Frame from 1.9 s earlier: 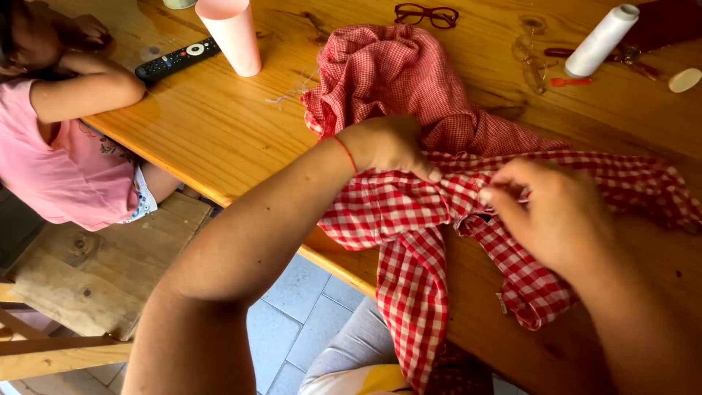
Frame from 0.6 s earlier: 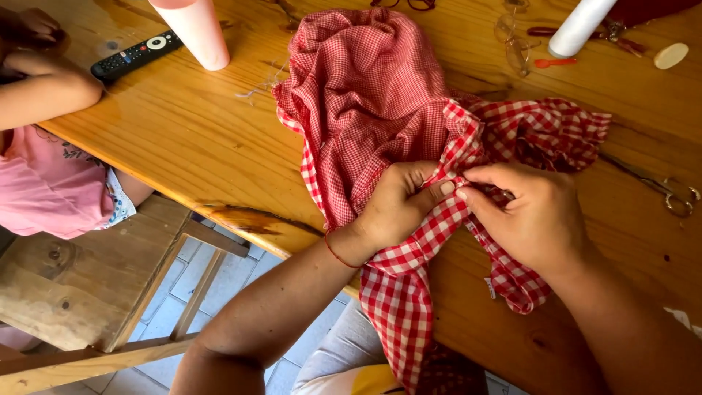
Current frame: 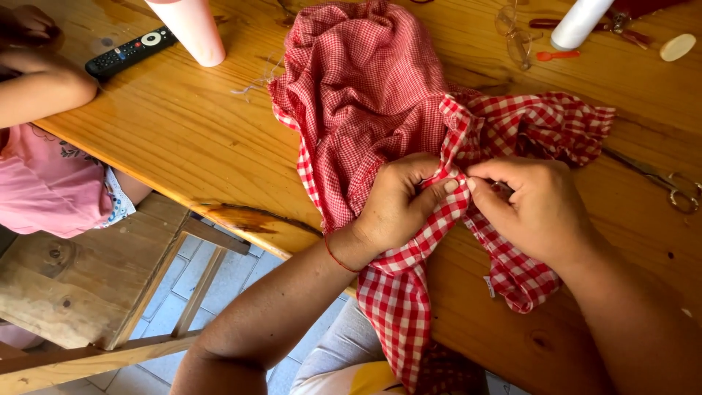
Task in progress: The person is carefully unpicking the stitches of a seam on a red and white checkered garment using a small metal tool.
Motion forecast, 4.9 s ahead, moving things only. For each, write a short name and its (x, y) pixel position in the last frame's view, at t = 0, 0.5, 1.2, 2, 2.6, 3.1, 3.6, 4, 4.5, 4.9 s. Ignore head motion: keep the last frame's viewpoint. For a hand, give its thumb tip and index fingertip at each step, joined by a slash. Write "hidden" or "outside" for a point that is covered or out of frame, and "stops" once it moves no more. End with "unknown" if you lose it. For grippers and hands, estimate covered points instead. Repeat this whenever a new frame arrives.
red and white checkered garment: (422, 143) (427, 139) (440, 139) (429, 155) (413, 156) (415, 154) (416, 155) stops
small silver metal scissors: (656, 179) (656, 179) (653, 148) (649, 115) (460, 200) stops
left hand: (457, 181)/(462, 182) (451, 180)/(447, 195) (444, 175)/(444, 191) (448, 197)/(452, 208) (441, 197)/(445, 208) (444, 198)/(452, 205) (445, 199)/(452, 206) (448, 200)/(456, 204) (445, 204)/(454, 208) (449, 205)/(454, 218)
right hand: (471, 185)/(466, 174) (512, 153)/(513, 141) (631, 165)/(616, 147) (669, 135)/(640, 95) (483, 206)/(468, 197) (473, 202)/(467, 196) (474, 202)/(470, 200) (481, 205)/(469, 199) (484, 198)/(474, 199) (487, 203)/(472, 203)

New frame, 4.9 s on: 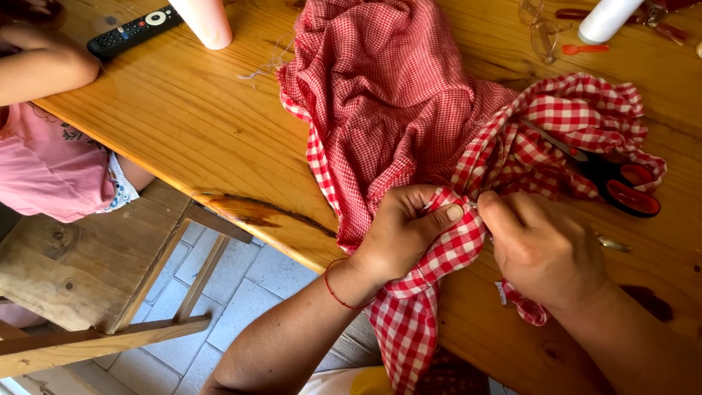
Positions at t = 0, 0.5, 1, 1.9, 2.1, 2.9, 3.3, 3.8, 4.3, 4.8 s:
right hand: (505, 206)/(489, 205) (502, 207)/(488, 211) (499, 214)/(488, 212) (492, 213)/(489, 198) (490, 216)/(489, 202) (492, 212)/(495, 212) (488, 210)/(495, 210) (495, 214)/(489, 204) (493, 210)/(493, 209) (490, 212)/(493, 206)

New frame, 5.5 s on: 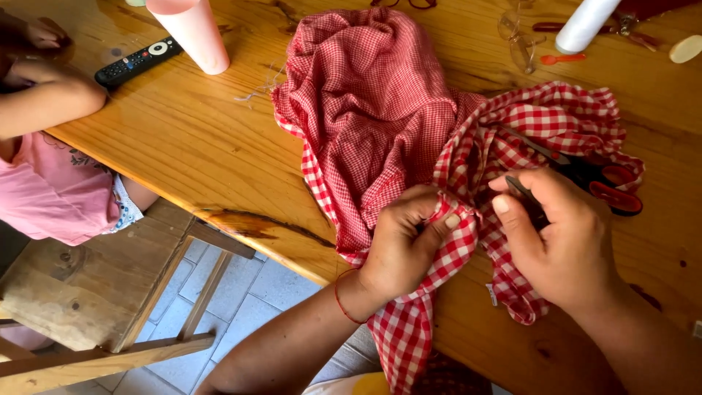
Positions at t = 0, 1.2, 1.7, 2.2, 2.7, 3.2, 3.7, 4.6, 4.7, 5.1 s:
small silver metal scissors: (524, 197) (485, 198) (473, 208) (473, 209) (473, 209) (475, 208) (474, 211) (471, 210) (469, 209) (465, 210)
right hand: (503, 196)/(498, 185) (518, 209)/(479, 166) (478, 213)/(483, 213) (475, 216)/(487, 221) (473, 215)/(488, 221) (478, 216)/(482, 205) (477, 215)/(486, 221) (478, 217)/(480, 212) (478, 218)/(479, 211) (487, 215)/(481, 214)

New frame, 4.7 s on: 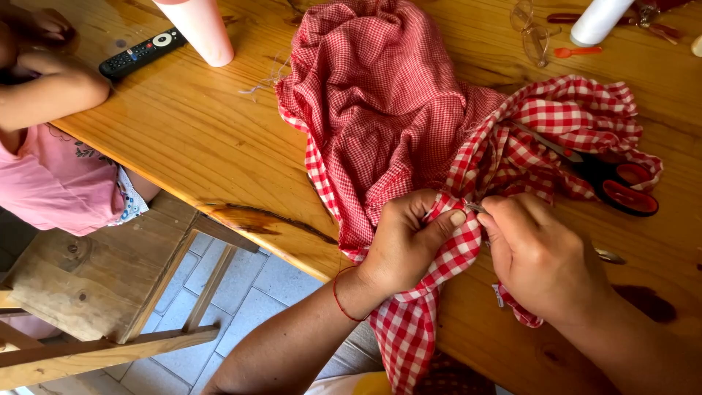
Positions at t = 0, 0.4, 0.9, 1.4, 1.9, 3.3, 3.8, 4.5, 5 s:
small silver metal scissors: (477, 207) (473, 208) (475, 208) (510, 212) (524, 213) (534, 205) (494, 202) stops
left hand: (465, 214)/(468, 216) (467, 217)/(466, 222) (470, 217)/(472, 221) (472, 217)/(478, 218) (494, 224)/(473, 223) (490, 206)/(488, 212) (487, 201)/(483, 206) (487, 203)/(464, 219) (488, 203)/(460, 221)
right hand: (486, 217)/(487, 209) (496, 213)/(490, 212) (501, 221)/(486, 214) (493, 213)/(485, 207) (495, 205)/(492, 201) (502, 200)/(497, 195) (507, 207)/(503, 196) (504, 206)/(510, 207) (503, 205)/(511, 210)

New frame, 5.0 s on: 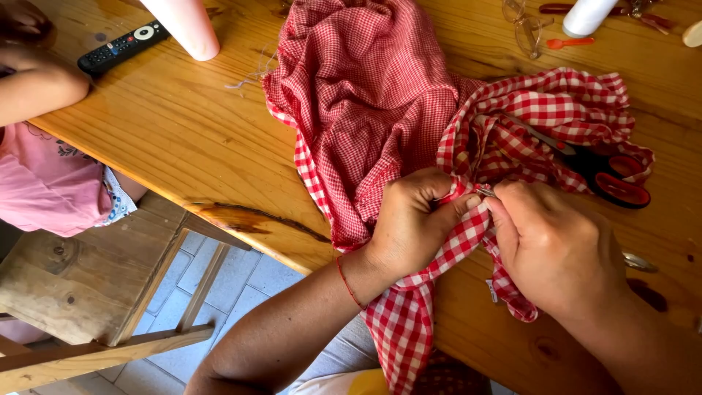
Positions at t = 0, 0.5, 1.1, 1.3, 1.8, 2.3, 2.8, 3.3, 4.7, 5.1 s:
small silver metal scissors: (487, 192) (487, 192) (488, 191) (488, 191) (511, 194) (492, 194) stops
left hand: (480, 197)/(453, 216) (481, 198)/(459, 215) (483, 199)/(456, 218) (483, 201)/(471, 212) (480, 199)/(478, 204) (476, 196)/(482, 195) (477, 195)/(482, 196) (475, 195)/(485, 192) (476, 199)/(485, 200) (475, 199)/(485, 200)
right hand: (495, 200)/(504, 204) (495, 199)/(507, 206) (496, 200)/(507, 210) (496, 199)/(506, 207) (494, 197)/(504, 195) (496, 198)/(500, 188) (489, 197)/(505, 208) (490, 199)/(501, 205) (489, 200)/(506, 205) (488, 204)/(503, 200)

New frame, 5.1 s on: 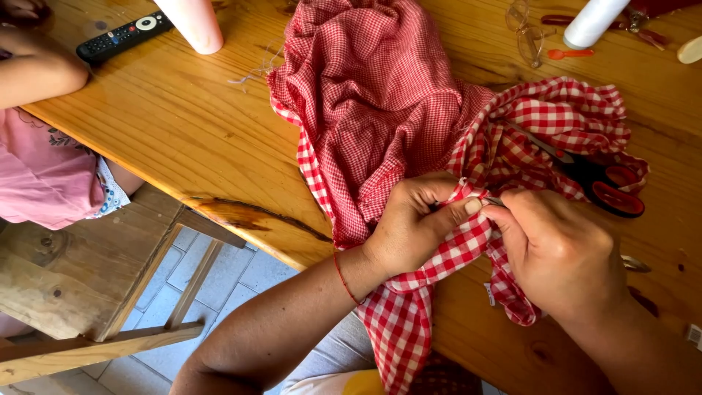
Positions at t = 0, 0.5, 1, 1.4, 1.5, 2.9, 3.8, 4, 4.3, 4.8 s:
right hand: (490, 209)/(505, 205) (487, 208)/(505, 205) (486, 214)/(505, 202) (491, 209)/(508, 223) (494, 212)/(511, 229) (492, 205)/(510, 215) (491, 207)/(516, 223) (493, 208)/(519, 225) (488, 207)/(509, 218) (490, 205)/(508, 218)

